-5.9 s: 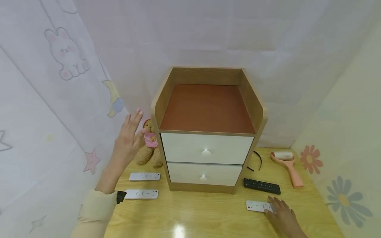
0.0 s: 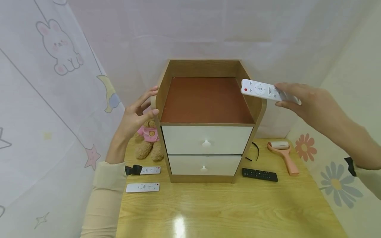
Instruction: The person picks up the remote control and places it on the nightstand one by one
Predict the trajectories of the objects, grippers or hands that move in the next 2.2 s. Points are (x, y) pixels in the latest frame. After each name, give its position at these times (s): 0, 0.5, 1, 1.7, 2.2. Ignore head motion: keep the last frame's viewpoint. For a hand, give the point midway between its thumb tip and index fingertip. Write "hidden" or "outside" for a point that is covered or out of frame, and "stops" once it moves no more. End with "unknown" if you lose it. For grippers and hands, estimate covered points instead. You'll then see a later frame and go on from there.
white remote control: (270, 92) (255, 81) (243, 74) (224, 74) (214, 79)
right hand: (273, 98) (259, 85) (246, 77) (227, 76) (218, 79)

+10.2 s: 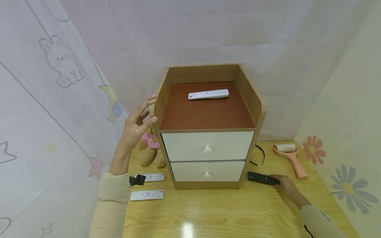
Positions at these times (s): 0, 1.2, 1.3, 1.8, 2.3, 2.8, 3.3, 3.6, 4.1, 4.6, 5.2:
black remote control: (265, 179) (277, 164) (278, 162) (282, 153) (289, 142) (291, 132) (297, 121) (299, 112) (299, 99) (294, 83) (279, 74)
right hand: (267, 181) (280, 168) (281, 167) (286, 158) (292, 148) (295, 137) (300, 126) (303, 118) (304, 106) (300, 89) (286, 79)

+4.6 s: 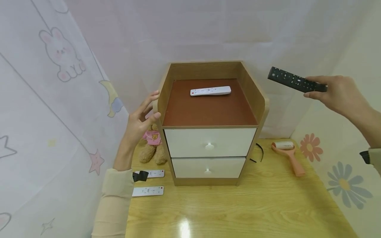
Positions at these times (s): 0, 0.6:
black remote control: (296, 81) (282, 72)
right hand: (302, 87) (289, 76)

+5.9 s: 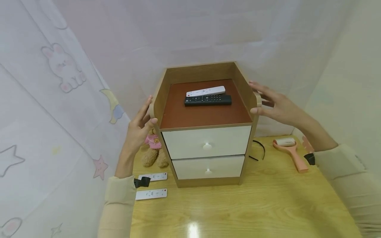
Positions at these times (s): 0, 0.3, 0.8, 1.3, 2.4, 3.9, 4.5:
white remote control: (151, 194) (151, 194) (151, 194) (151, 194) (152, 194) (139, 166) (131, 148)
left hand: (149, 109) (149, 116) (153, 158) (150, 188) (144, 196) (127, 172) (119, 156)

